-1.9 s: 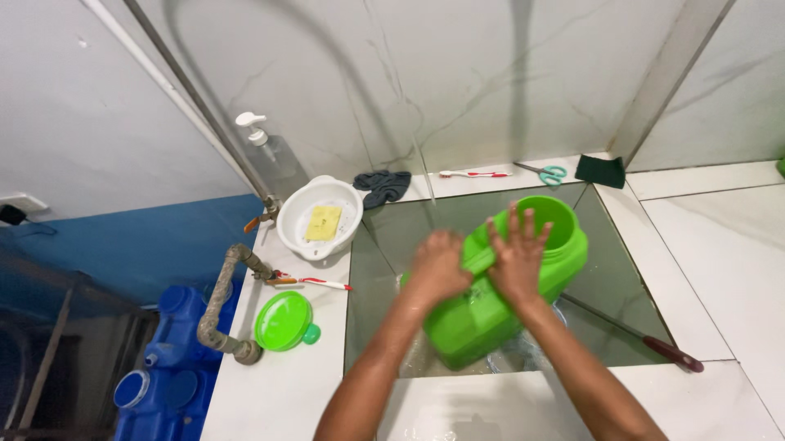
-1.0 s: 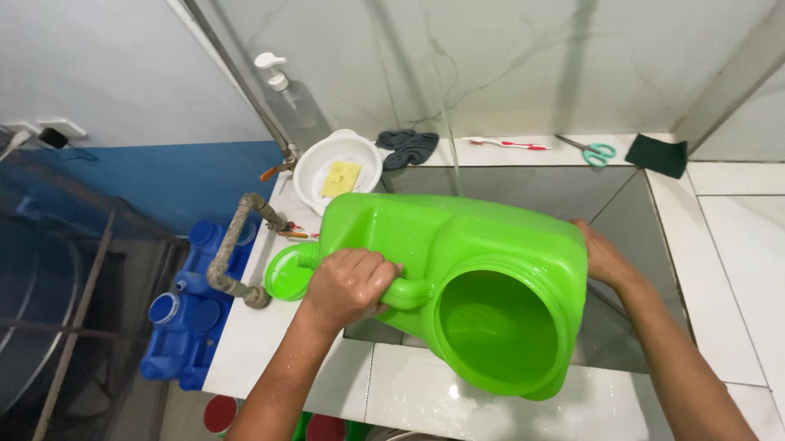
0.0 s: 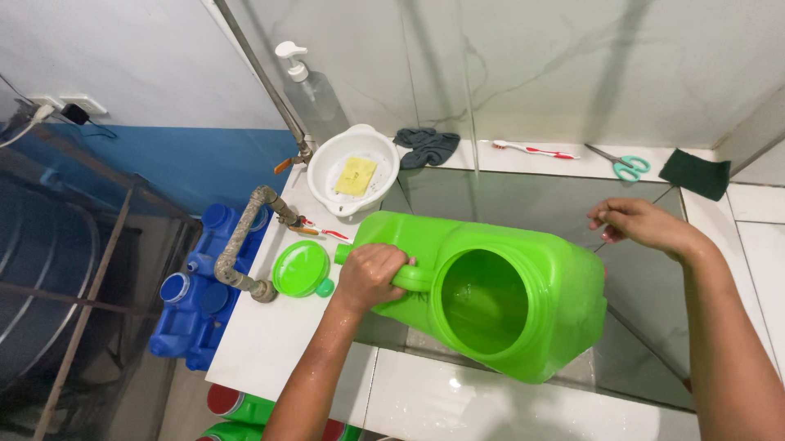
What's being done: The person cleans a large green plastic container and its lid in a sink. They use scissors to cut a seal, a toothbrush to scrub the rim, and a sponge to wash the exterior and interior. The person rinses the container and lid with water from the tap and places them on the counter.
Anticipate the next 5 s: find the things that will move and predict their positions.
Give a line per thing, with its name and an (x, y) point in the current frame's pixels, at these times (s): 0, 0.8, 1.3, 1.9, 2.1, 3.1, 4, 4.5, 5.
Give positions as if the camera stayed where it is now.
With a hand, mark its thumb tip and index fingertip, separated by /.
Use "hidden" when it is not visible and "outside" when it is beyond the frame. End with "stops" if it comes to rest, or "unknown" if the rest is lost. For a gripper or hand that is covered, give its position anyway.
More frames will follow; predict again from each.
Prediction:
large green plastic jerrycan: (476, 290) (469, 281) (491, 263) (494, 277) (487, 278) (493, 294) (493, 291) (492, 277) (525, 270)
long-handled bottle brush: (644, 345) (666, 314) outside outside (573, 263) (488, 292) (481, 283) (621, 237) (666, 343)
left hand: (409, 266)/(399, 266) (428, 266)/(421, 249) (447, 235)/(443, 229) (462, 259)/(461, 246) (448, 273)/(450, 259) (427, 298)/(429, 284) (427, 291)/(427, 281) (463, 270)/(466, 247) (549, 229)/(536, 200)
right hand: (602, 213)/(589, 221) (715, 342)/(726, 339) outside outside (568, 187)/(571, 194) (437, 337)/(453, 337) (444, 313)/(453, 314) (736, 190)/(697, 224) unknown

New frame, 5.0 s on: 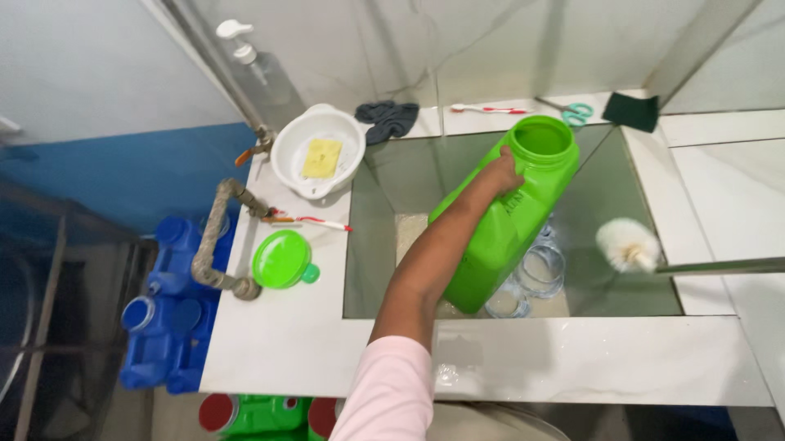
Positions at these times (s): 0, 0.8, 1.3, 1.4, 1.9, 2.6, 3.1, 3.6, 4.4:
large green plastic jerrycan: (505, 220) (628, 164) (614, 161) (612, 161) (559, 169) (504, 227) (550, 162) (578, 166) (577, 170)
long-handled bottle brush: (660, 220) (688, 312) stops
orange valve lever: (281, 220) (281, 220) (281, 220) (281, 220) (281, 220) (281, 220) (275, 216) (282, 220) (270, 205)
left hand: (522, 178)/(506, 153) (625, 15)/(596, 13) (604, 30)/(567, 17) (601, 26)/(565, 16) (566, 55)/(534, 43) (468, 164)/(457, 154) (276, 197)/(274, 196) (294, 208)/(280, 198) (262, 191)/(264, 190)

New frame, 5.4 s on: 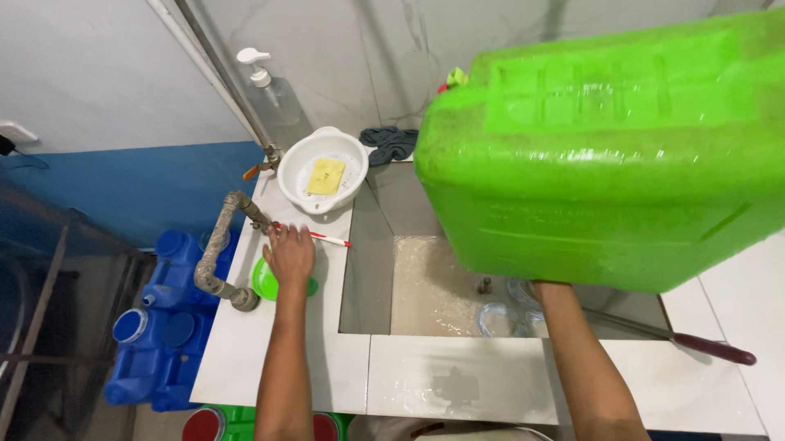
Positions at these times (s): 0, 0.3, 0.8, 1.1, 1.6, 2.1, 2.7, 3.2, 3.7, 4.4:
large green plastic jerrycan: (595, 159) (581, 135) (584, 161) (544, 245) (536, 281) (542, 301) (542, 301) (542, 301) (542, 301) (548, 283)
small teal screw cap: (312, 285) (312, 285) (312, 285) (312, 285) (312, 285) (357, 273) (446, 171) (443, 166) (463, 242) hidden
orange valve lever: (273, 229) (292, 235) stops
left hand: (303, 227)/(289, 215) (351, 194)/(370, 171) (335, 230)/(344, 213) (380, 232)/(364, 216) (356, 277)/(357, 269) (351, 276)/(351, 260) (446, 169)/(446, 165) (449, 161)/(452, 159) (470, 236)/(475, 228) (479, 279)/(471, 257)
right hand: (524, 222)/(527, 203) (548, 212)/(549, 190) (685, 189)/(700, 164) (600, 219)/(600, 186) (561, 282)/(557, 255) (504, 199)/(510, 202) (451, 151)/(443, 159) (447, 145)/(440, 154) (517, 251)/(508, 228) (507, 283)/(507, 258)

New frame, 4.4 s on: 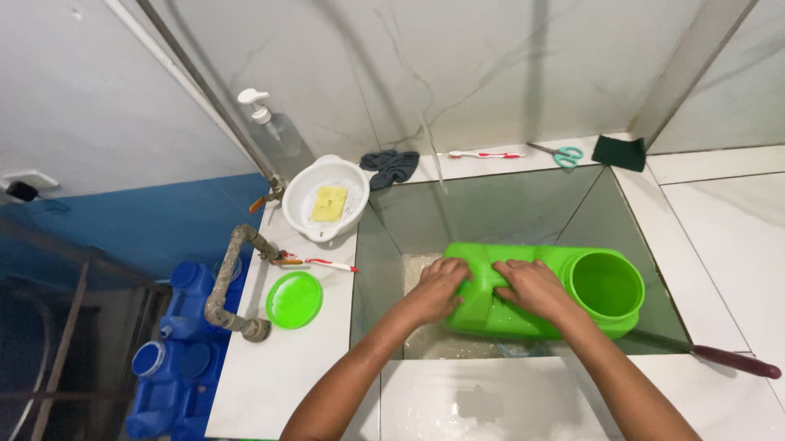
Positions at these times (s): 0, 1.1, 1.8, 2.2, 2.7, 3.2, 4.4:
large round green lid: (294, 300) (325, 281) (441, 206) (444, 180) (443, 180) (469, 222) (421, 212)
red and white toothbrush: (485, 156) (485, 156) (485, 156) (485, 156) (485, 156) (479, 164) (473, 190)
left hand: (470, 292)/(462, 271) (353, 287)/(353, 280) (427, 186)/(436, 189) (442, 202)/(442, 196) (427, 216)/(432, 208) (474, 220)/(466, 213) (404, 215)/(405, 196)
right hand: (499, 293)/(498, 269) (514, 237)/(509, 239) (431, 162)/(427, 173) (429, 160)/(425, 168) (464, 217)/(450, 210) (497, 171)/(494, 162) (495, 208)/(470, 184)

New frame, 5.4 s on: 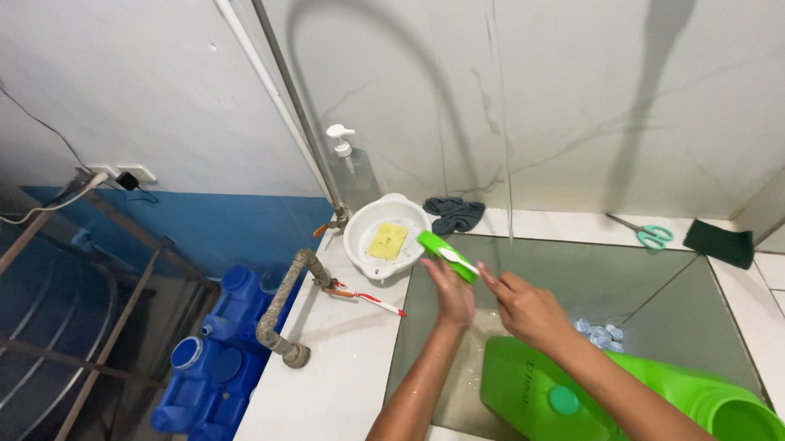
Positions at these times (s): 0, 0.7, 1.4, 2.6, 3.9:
large green plastic jerrycan: (601, 394) (601, 394) (601, 394) (601, 394) (649, 376)
large round green lid: (448, 256) (463, 245) (506, 286) (665, 332) outside
red and white toothbrush: (471, 268) (557, 263) (589, 222) stops
left hand: (417, 266)/(442, 240) (400, 241)/(448, 225) (488, 268)/(497, 266) (634, 313)/(641, 315) (642, 335)/(635, 308)
right hand: (505, 300)/(480, 266) (585, 285)/(562, 262) (514, 248)/(516, 255) (642, 338)/(650, 277) (776, 426)/outside

